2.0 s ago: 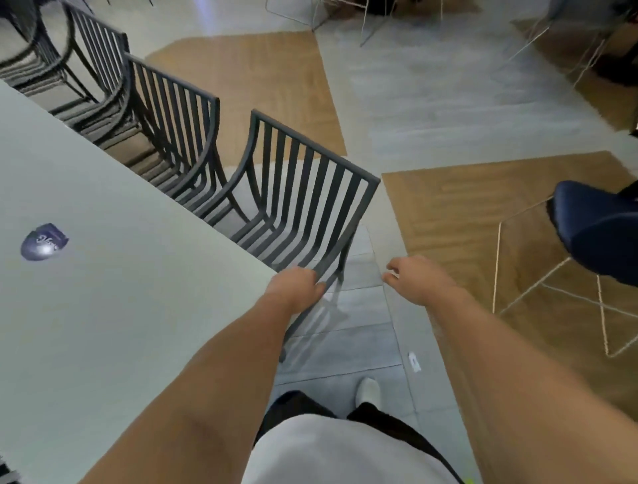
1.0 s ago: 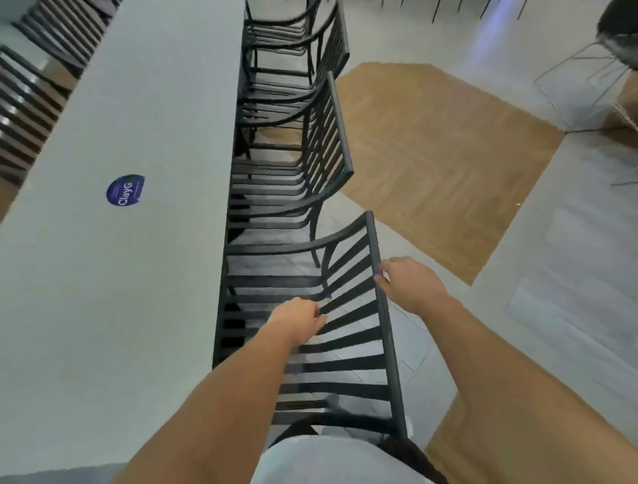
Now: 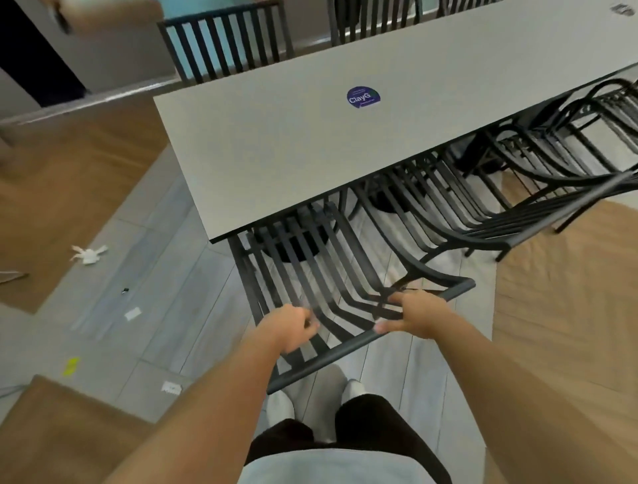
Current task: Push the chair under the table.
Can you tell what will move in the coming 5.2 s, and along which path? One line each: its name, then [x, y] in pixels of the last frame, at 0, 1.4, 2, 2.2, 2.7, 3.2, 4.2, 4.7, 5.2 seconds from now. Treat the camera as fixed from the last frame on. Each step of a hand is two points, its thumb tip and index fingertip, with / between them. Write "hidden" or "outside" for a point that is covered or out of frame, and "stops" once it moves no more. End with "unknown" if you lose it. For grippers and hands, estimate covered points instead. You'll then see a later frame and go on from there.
dark slatted armchair: [324, 289] [341, 273] [335, 264] [334, 265] [321, 260] stops
dark slatted armchair: [454, 210] [454, 210] [454, 210] [454, 210] [454, 210] [454, 210] [483, 202] [488, 206] [501, 198]
left hand: [317, 320]/[310, 322] [336, 326]/[335, 309] [324, 307]/[325, 291] [338, 307]/[327, 291] [417, 237]/[397, 232] [539, 210]/[515, 209] [570, 219]/[528, 221] [550, 231]/[535, 222] [564, 218]/[550, 210]
right hand: [373, 326]/[389, 297] [429, 278]/[425, 281] [412, 265]/[408, 265] [408, 273]/[407, 266] [462, 215]/[467, 223] [575, 202]/[572, 205] [589, 207]/[578, 200] [596, 204]/[594, 203] [610, 196]/[608, 194]

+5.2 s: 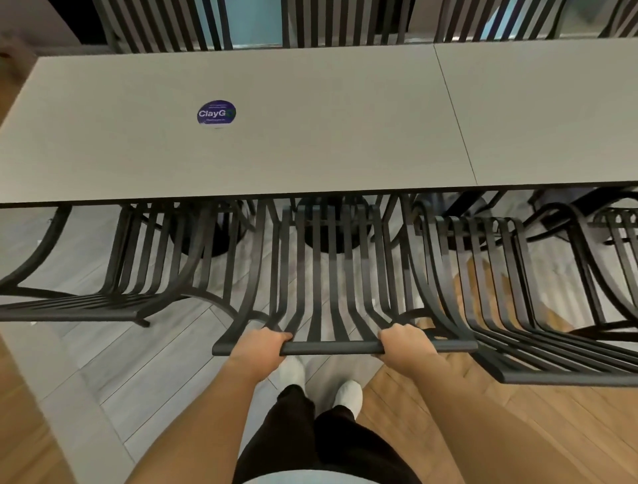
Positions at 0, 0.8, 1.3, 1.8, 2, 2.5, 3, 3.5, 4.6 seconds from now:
dark slatted armchair: [334, 284] [333, 268] [324, 257] stops
dark slatted armchair: [513, 299] [513, 299] [513, 299] [513, 299] [513, 299] [500, 293] [489, 301] [523, 295] [534, 265]
left hand: [283, 346]/[293, 327] [293, 300]/[297, 288] [349, 277]/[338, 259] [494, 295]/[477, 286] [563, 331]/[534, 319] [619, 387]/[584, 366] [555, 374]/[554, 361] [598, 371]/[598, 352] [600, 292]/[598, 279]
right hand: [373, 348]/[385, 344] [370, 307]/[380, 304] [396, 264]/[413, 280] [546, 302]/[551, 317] [611, 333]/[613, 342] outside outside outside outside

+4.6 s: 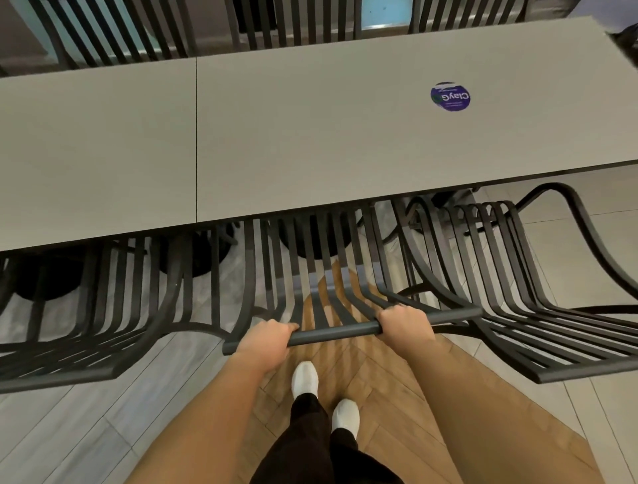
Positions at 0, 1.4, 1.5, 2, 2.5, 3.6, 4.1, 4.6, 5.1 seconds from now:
dark slatted armchair: [324, 284] [331, 273] stops
dark slatted armchair: [518, 289] [518, 289] [518, 289] [516, 284] [523, 287] [560, 247] [574, 237] [594, 234] outside
left hand: [282, 336]/[298, 318] outside/[604, 360] outside/[608, 362] [632, 381]/[599, 363] [581, 367]/[575, 355] [596, 290]/[591, 286] [595, 280]/[590, 276] [610, 284]/[597, 277] outside
right hand: [378, 323]/[379, 320] outside outside outside outside outside outside outside outside

